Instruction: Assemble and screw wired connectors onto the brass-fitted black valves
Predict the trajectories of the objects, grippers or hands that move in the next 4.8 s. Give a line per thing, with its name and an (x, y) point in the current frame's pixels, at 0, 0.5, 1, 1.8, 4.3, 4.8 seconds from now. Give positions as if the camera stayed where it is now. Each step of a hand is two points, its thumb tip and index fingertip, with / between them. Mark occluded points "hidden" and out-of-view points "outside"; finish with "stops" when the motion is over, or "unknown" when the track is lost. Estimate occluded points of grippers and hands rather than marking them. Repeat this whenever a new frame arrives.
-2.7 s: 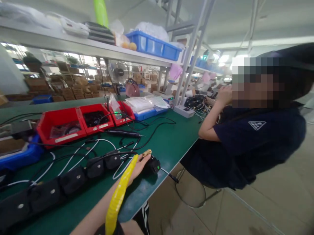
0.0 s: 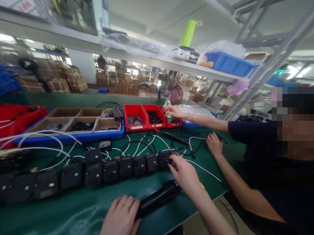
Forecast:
black valve with brass fitting and white wire: (93, 157) (93, 157) (93, 161) (81, 172) (63, 203) (63, 203)
left hand: (130, 215)/(141, 202) (129, 214)/(130, 198) (79, 172)/(92, 151) (71, 181)/(89, 161) unknown
right hand: (172, 165)/(169, 162) (158, 159)/(159, 161) (91, 200)/(96, 169) (97, 194)/(97, 174) (88, 157)/(90, 152) (97, 150)/(101, 145)

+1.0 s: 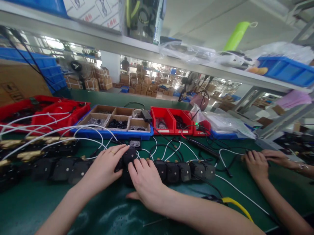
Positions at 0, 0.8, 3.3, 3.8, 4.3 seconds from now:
black valve with brass fitting and white wire: (129, 157) (120, 165) (108, 192) stops
left hand: (117, 166)/(128, 147) (111, 172)/(124, 156) unknown
right hand: (127, 194)/(131, 165) (132, 190)/(132, 171) (125, 152)/(125, 148) (128, 146)/(130, 142) (129, 147)/(131, 143)

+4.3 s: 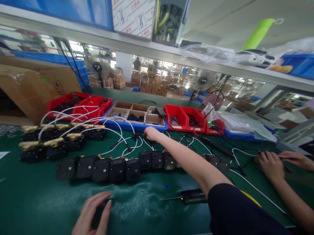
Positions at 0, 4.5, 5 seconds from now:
right hand: (144, 138)/(146, 135) (184, 120)/(185, 117) (188, 116)/(192, 116)

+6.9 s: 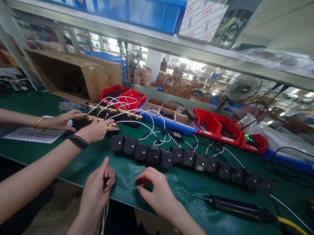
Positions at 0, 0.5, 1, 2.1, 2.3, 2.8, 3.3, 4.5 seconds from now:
handful of small black connector parts: (105, 181) (107, 157) hidden hidden hidden (94, 167) (113, 173) hidden
left hand: (111, 157)/(108, 174) (113, 140)/(110, 152) (107, 142)/(110, 150) (114, 143)/(114, 146) (114, 143)/(114, 146) (99, 146)/(105, 157) (120, 152)/(120, 164) (125, 145)/(126, 143)
right hand: (141, 187)/(135, 184) (131, 170)/(125, 169) (111, 146)/(111, 146) (112, 145)/(113, 146) (112, 146)/(113, 146) (106, 160)/(107, 157) (118, 166)/(113, 166) (127, 144)/(126, 144)

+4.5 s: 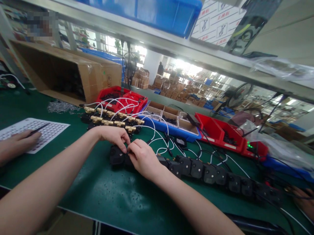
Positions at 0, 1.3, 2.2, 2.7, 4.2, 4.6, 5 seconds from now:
right hand: (129, 153)/(128, 153) (128, 152)/(129, 152) (127, 153)/(129, 153) (139, 139)/(133, 140) (140, 138)/(141, 135) (147, 148)/(146, 145) (141, 160)/(141, 161)

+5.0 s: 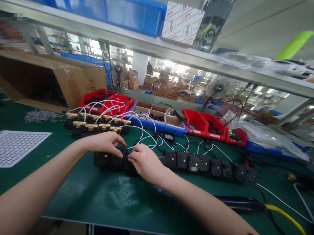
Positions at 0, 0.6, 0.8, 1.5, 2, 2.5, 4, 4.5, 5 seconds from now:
left hand: (123, 157)/(125, 149) (126, 160)/(130, 155) stops

